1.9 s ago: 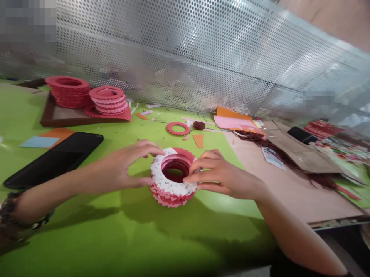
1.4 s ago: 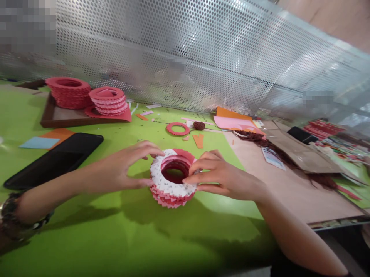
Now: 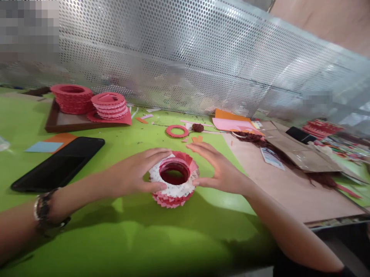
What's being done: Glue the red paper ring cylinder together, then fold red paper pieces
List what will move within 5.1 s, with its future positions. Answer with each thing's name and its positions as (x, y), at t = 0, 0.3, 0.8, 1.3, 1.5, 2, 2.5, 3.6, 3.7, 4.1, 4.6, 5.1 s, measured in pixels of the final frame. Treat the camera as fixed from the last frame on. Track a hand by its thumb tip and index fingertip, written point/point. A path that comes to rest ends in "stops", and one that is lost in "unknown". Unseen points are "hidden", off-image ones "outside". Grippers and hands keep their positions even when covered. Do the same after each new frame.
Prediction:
left hand: (167, 185)/(174, 155) (167, 185)/(176, 157) (168, 198)/(177, 153) (169, 196)/(177, 154) (158, 195)/(174, 152) (172, 199)/(170, 184) (175, 196)/(166, 191) (158, 205)/(153, 152) (155, 206)/(158, 160) (161, 201)/(166, 195) (166, 202)/(168, 198) (156, 183)/(165, 151)
right hand: (188, 188)/(182, 147) (178, 188)/(177, 149) (176, 192)/(171, 153) (178, 195)/(173, 151) (192, 189)/(180, 156) (190, 187)/(181, 179) (188, 189)/(182, 186) (179, 204)/(177, 188) (180, 206)/(177, 194) (178, 207)/(175, 196) (176, 210)/(175, 202) (194, 209)/(202, 165)

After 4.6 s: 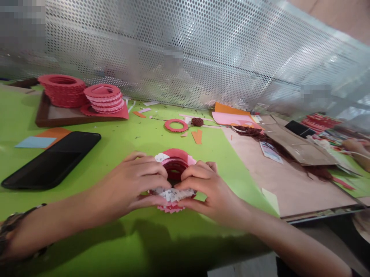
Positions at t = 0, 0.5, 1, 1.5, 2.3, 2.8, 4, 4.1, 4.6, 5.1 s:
red and white paper ring cylinder: (175, 181) (174, 181) (177, 174) (175, 175) (177, 174) (179, 174) (188, 182) (188, 182) (188, 183) (186, 184)
left hand: (166, 197)/(167, 193) (155, 179)/(164, 145) (160, 207)/(163, 165) (159, 185)/(165, 175) (159, 180)/(170, 159) (160, 180)/(178, 145) (176, 197)/(186, 153) (176, 196)/(187, 153) (173, 194)/(186, 152) (182, 204)/(187, 152)
right hand: (175, 205)/(175, 197) (194, 203)/(202, 160) (194, 188)/(188, 150) (184, 196)/(181, 179) (180, 195)/(178, 184) (185, 192)/(181, 185) (198, 204)/(195, 198) (197, 205)/(194, 198) (202, 177)/(200, 145) (188, 188)/(187, 154)

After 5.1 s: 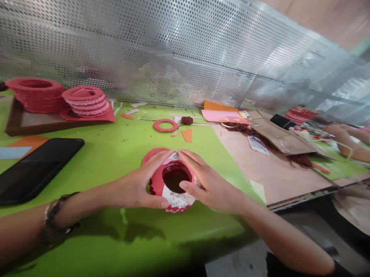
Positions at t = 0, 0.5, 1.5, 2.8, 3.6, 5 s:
red and white paper ring cylinder: (175, 182) (174, 181) (176, 181) (163, 154) (165, 156) (166, 157)
left hand: (171, 202)/(175, 151) (172, 205)/(174, 150) (165, 213)/(158, 147) (157, 170)/(159, 135) (156, 175)/(158, 135) (155, 137)/(162, 134)

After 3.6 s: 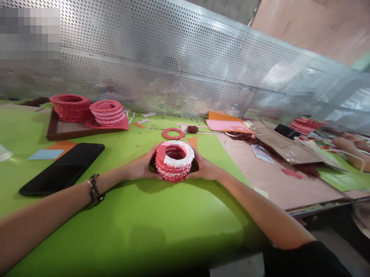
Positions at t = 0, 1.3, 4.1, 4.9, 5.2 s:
clear plastic glue bottle: (4, 152) (4, 152) hidden (208, 139) (222, 129)
left hand: (166, 178)/(168, 142) (166, 144)/(171, 141) unknown
right hand: (183, 181)/(183, 141) (188, 138)/(176, 139) (179, 148)/(180, 124) (223, 142)/(218, 145) (238, 117)/(233, 126)

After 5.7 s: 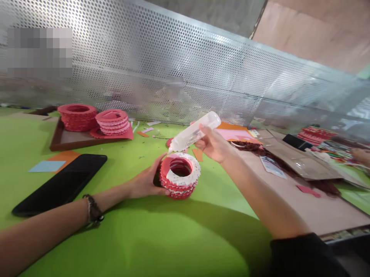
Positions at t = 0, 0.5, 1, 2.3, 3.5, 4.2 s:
clear plastic glue bottle: (194, 132) (193, 130) (183, 132) (192, 133) (206, 135) (214, 138)
left hand: (173, 194)/(168, 152) (172, 193)/(174, 156) (171, 192)/(173, 158) (173, 192)/(171, 157) (181, 191)/(173, 159) (180, 191)/(174, 161)
right hand: (199, 122)/(195, 128) (188, 120)/(190, 132) (168, 136)/(176, 135) (182, 133)/(182, 139) (194, 136)/(197, 145) (202, 137)/(205, 147)

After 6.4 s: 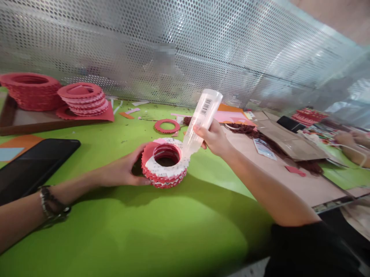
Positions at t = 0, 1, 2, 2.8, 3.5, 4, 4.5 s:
clear plastic glue bottle: (201, 123) (189, 121) (205, 124) (207, 118) (208, 124) (202, 117) (200, 120)
left hand: (155, 180)/(158, 145) (146, 178)/(160, 149) (156, 192)/(146, 139) (159, 175)/(152, 133) (153, 176)/(155, 131) (150, 162)/(157, 137) (148, 163)/(152, 139)
right hand: (190, 126)/(191, 131) (182, 124)/(179, 125) (194, 123)/(196, 132) (195, 121)/(199, 124) (197, 127)/(198, 130) (193, 117)/(194, 123) (189, 122)/(193, 125)

